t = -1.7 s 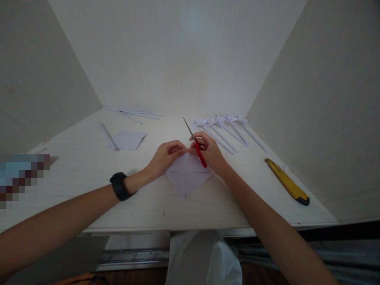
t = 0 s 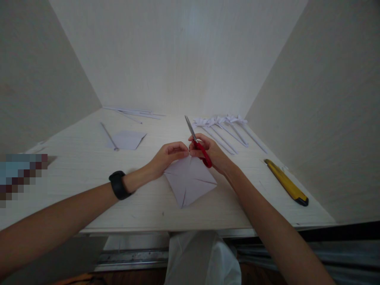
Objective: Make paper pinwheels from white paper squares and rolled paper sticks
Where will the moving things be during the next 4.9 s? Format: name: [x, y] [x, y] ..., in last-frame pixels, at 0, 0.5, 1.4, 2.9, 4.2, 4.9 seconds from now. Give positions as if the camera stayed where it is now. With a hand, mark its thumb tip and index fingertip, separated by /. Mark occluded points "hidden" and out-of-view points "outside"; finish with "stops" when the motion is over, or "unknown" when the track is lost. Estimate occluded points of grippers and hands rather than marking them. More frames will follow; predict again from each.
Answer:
white paper square with diagonal slits: [189, 177] [190, 174] [186, 162] [183, 159] [182, 161] [183, 158]
left hand: [190, 154]/[187, 154] [189, 151]/[186, 152] [183, 141]/[182, 142] [180, 139]/[180, 139] stops
right hand: [189, 154]/[190, 141] [188, 148]/[192, 138] [191, 143]/[198, 134] [193, 152]/[191, 146] [195, 151]/[191, 146] [192, 147]/[194, 141]

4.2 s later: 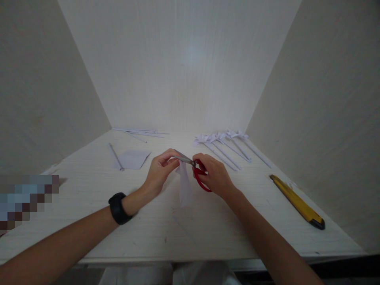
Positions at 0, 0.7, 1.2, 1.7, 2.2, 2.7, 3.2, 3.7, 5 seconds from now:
red-handled scissors: [196, 166] [199, 162] [197, 166] [196, 165] [197, 166] [197, 166] [197, 166] [202, 159] [203, 159]
right hand: [197, 170]/[193, 164] [194, 166]/[196, 160] [197, 170]/[194, 164] [197, 170]/[195, 163] [198, 170]/[195, 164] [199, 170]/[195, 165] [198, 170]/[195, 164] [199, 163]/[199, 158] [195, 163]/[200, 158]

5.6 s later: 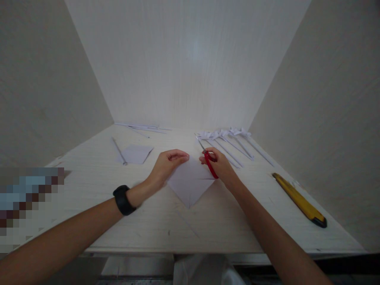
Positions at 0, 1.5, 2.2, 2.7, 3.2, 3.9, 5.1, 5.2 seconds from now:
white paper square with diagonal slits: [191, 178] [191, 170] [192, 178] [190, 185] [190, 180] [190, 179] [190, 182] [190, 183]
left hand: [190, 157]/[189, 158] [181, 156]/[185, 150] [193, 164]/[194, 164] [193, 167]/[193, 170] [192, 163]/[191, 166] [191, 161]/[189, 163] [193, 164]/[193, 164] [192, 163]/[193, 164]

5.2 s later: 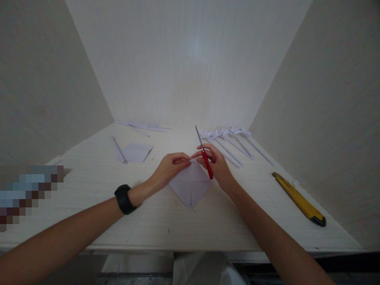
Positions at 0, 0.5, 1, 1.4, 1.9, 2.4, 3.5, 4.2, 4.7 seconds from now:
red-handled scissors: [204, 154] [206, 152] [206, 152] [203, 155] [199, 155] [199, 155] [200, 157] [199, 155] [195, 157]

